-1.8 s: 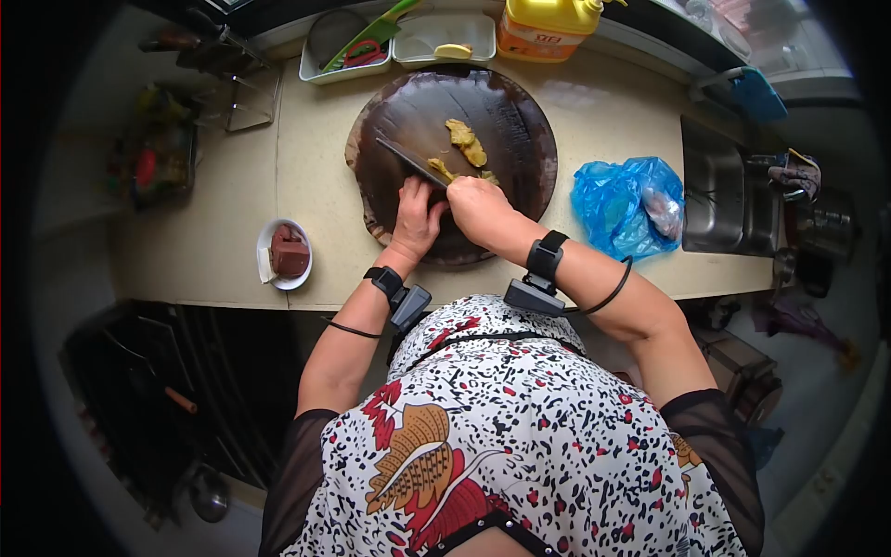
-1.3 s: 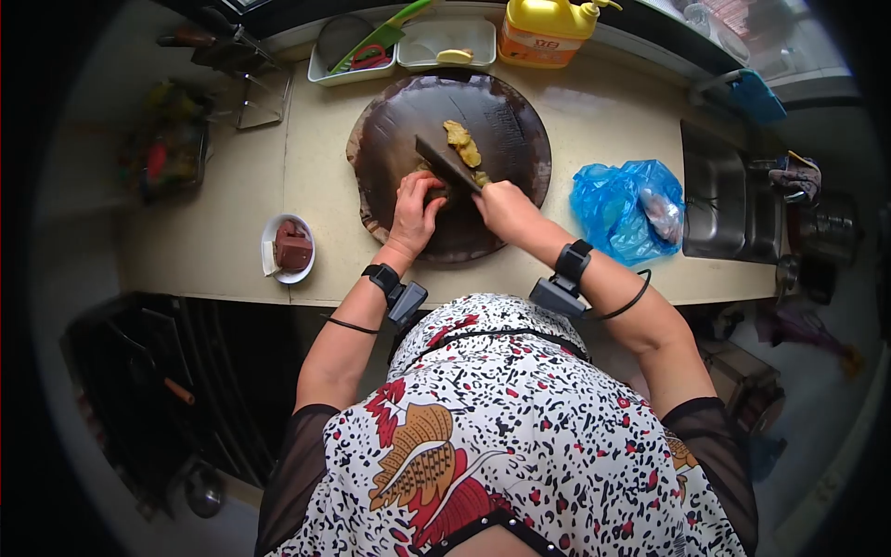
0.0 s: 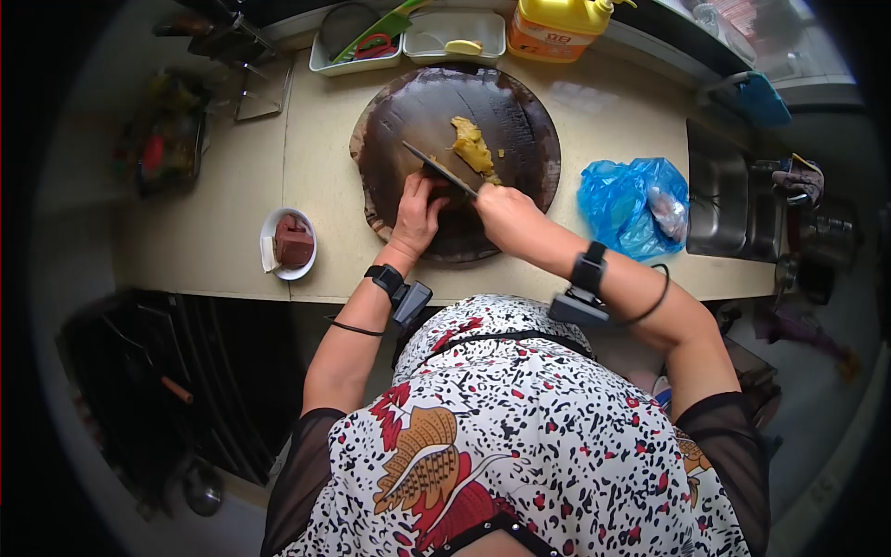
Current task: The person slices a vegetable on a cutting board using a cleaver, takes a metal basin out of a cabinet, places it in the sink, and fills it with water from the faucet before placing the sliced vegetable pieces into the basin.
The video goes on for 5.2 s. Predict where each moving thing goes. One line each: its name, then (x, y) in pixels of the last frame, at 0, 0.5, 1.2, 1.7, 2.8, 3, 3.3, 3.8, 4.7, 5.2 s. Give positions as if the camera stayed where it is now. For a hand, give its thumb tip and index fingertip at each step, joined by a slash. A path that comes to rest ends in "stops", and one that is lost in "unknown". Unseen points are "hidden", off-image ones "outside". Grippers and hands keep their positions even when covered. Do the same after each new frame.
steel cleaver with wooden handle: (443, 171) (432, 165) (498, 181) (510, 191) (497, 204) (496, 205) (497, 204) (493, 187) (456, 167) (455, 167)
yellow vegetable slice: hidden (445, 169) (447, 157) (458, 176) (443, 176) (443, 178) (442, 177) (437, 155) (423, 162) (421, 164)
left hand: (441, 199)/(441, 185) (442, 197)/(441, 183) (421, 170)/(425, 168) (411, 164)/(434, 163) (428, 166)/(424, 173) (423, 172)/(422, 174) (422, 166)/(421, 171) (413, 157)/(417, 160) (412, 161)/(409, 163) (412, 162)/(408, 165)
right hand: (491, 212)/(492, 210) (480, 203)/(481, 201) (513, 220)/(526, 233) (534, 227)/(544, 235) (524, 234)/(532, 241) (524, 234)/(532, 241) (524, 233)/(534, 241) (516, 224)/(529, 231) (488, 191)/(502, 199) (487, 189)/(503, 199)

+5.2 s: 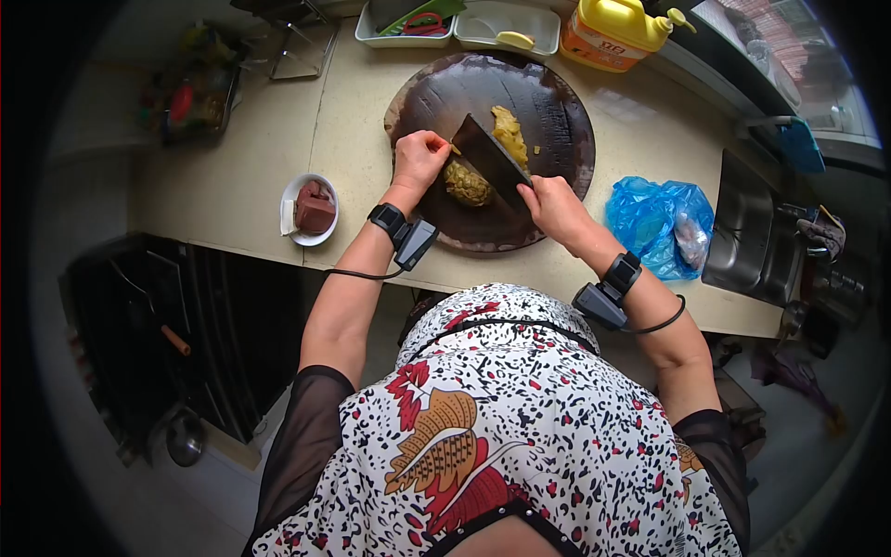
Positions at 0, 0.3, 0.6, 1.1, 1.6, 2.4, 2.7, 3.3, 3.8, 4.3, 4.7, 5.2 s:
steel cleaver with wooden handle: (491, 159) (488, 157) (478, 151) (489, 172) (549, 181) (554, 185) (546, 188) (498, 198) (486, 196) (473, 177) (458, 174) (471, 166)
yellow vegetable slice: (457, 149) (462, 150) (467, 152) (475, 155) stops
left hand: (448, 146)/(443, 148) (447, 149)/(443, 148) (446, 151)/(442, 150) (437, 136)/(434, 135) (476, 128)/(489, 130) (480, 128)/(480, 135) (441, 124)/(438, 134) (456, 196)/(452, 192) (463, 195)/(460, 182) (466, 197)/(463, 183) (461, 195)/(461, 185) (458, 193)/(456, 183)
right hand: (521, 187)/(534, 199) (514, 184)/(529, 195) (506, 181)/(518, 192) (520, 206)/(530, 215) (567, 217)/(576, 235) (571, 213)/(579, 239) (566, 223)/(577, 240) (532, 234)/(547, 234) (540, 238)/(541, 236) (521, 219)/(522, 221) (508, 218)/(509, 216) (505, 199)/(517, 205)

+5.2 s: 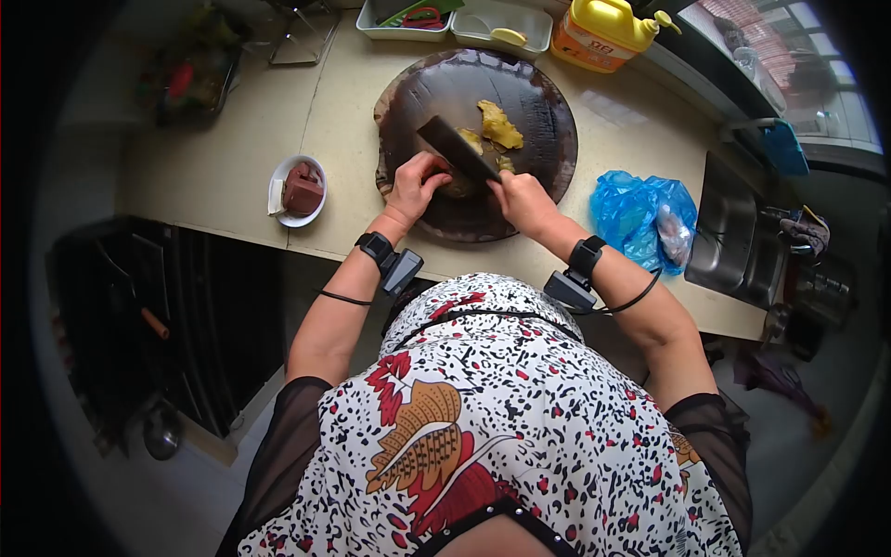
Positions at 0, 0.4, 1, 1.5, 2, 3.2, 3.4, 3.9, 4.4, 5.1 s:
steel cleaver with wooden handle: (459, 150) (475, 147) (462, 173) (438, 151) (436, 148) (467, 166) (464, 179) (461, 188) (451, 180) (436, 164)
left hand: (445, 177)/(443, 167) (443, 180)/(439, 173) (446, 178)/(444, 170) (445, 180)/(441, 173) (442, 179)/(440, 176) (439, 188)/(437, 185) (442, 187)/(441, 181) (443, 185)/(441, 174) (444, 184)/(443, 177) (446, 185)/(447, 182)
right hand: (491, 183)/(503, 189) (505, 186)/(517, 192) (499, 210)/(511, 213) (481, 190)/(487, 195) (467, 179)/(481, 187) (499, 206)/(515, 212) (497, 215)/(512, 219) (513, 226)/(516, 226) (507, 221)/(508, 218) (482, 205)/(482, 203)

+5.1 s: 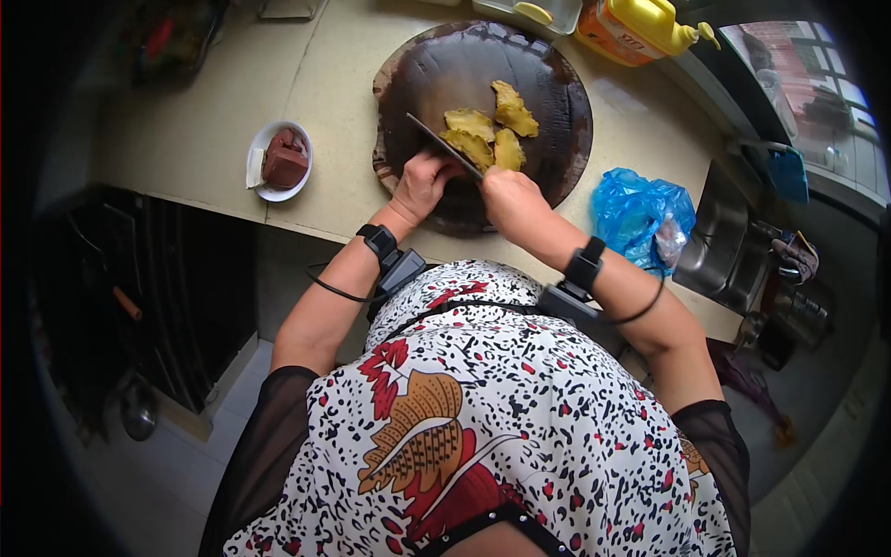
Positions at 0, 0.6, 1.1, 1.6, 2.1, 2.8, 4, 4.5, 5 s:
steel cleaver with wooden handle: (445, 146) (473, 147) (463, 157) (459, 151) (453, 154) (440, 124) (456, 153) (441, 141) (435, 147)
yellow-green pickled vegetable: (457, 166) (449, 154) (444, 154) (448, 155) (445, 157) (445, 154) (441, 156) (435, 156) (433, 158)
left hand: (453, 169)/(455, 165) (442, 161)/(439, 158) (437, 162)/(437, 156) (437, 158)/(440, 153) (436, 158)/(439, 153) (434, 152)/(435, 148) (428, 157)/(428, 149) stops
right hand: (493, 196)/(493, 194) (500, 186)/(515, 196) (499, 203)/(512, 202) (508, 203)/(511, 201) (498, 203)/(499, 200) (468, 162)/(482, 170) (488, 200)/(502, 205) (480, 190)/(488, 194) (480, 198)/(481, 199)

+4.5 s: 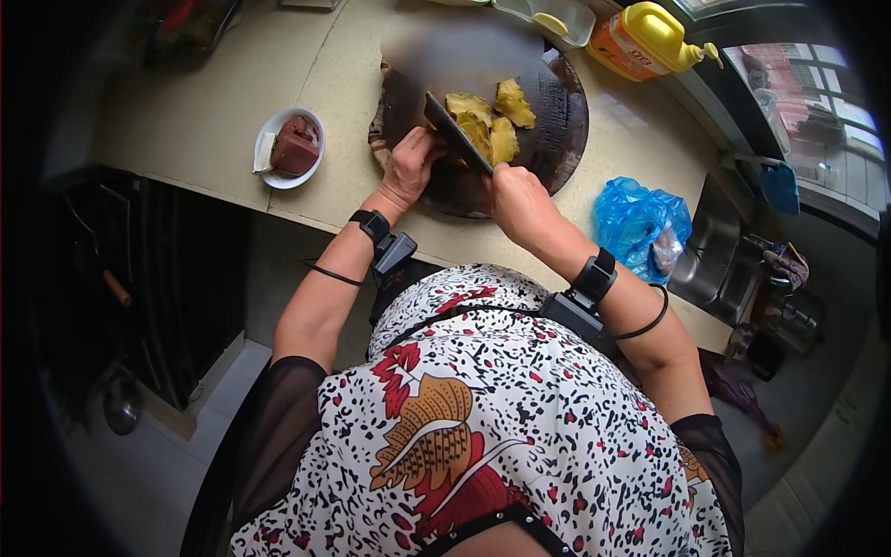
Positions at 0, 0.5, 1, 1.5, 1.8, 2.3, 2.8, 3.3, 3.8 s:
left hand: (439, 149)/(441, 142) (439, 149)/(439, 142) (438, 149)/(438, 144) (432, 152)/(431, 147) (415, 149)/(413, 144) (434, 164)/(434, 156) (438, 162)/(438, 156) (432, 159)/(433, 156) (430, 157)/(430, 153)
right hand: (493, 185)/(500, 190) (493, 193)/(494, 195) (492, 199)/(495, 200) (479, 174)/(489, 183) (484, 174)/(497, 187) (491, 185)/(504, 198) (488, 196)/(501, 206) (469, 178)/(481, 187) (456, 171)/(468, 178)

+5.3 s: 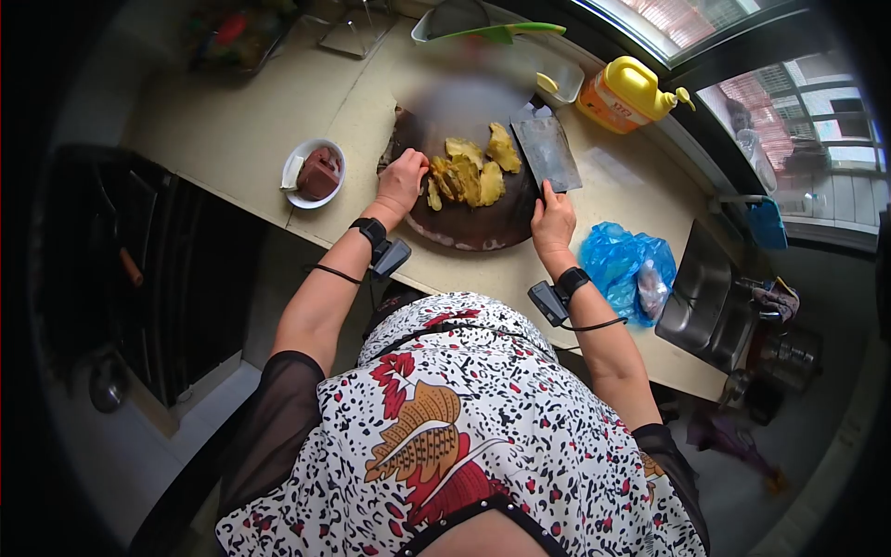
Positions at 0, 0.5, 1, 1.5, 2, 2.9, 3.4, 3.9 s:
left hand: (424, 167)/(423, 163) (389, 158)/(392, 159) (411, 169)/(408, 154) (420, 194)/(416, 182) (411, 189)/(412, 183) (380, 454)/(379, 452) (406, 529)/(415, 509) (388, 498)/(390, 496)
right hand: (538, 201)/(544, 183) (546, 228)/(547, 213) (545, 256)/(538, 251) (558, 267)/(550, 263) (566, 281)/(559, 277) (387, 378)/(386, 375) (346, 437)/(348, 433) (359, 410)/(373, 412)

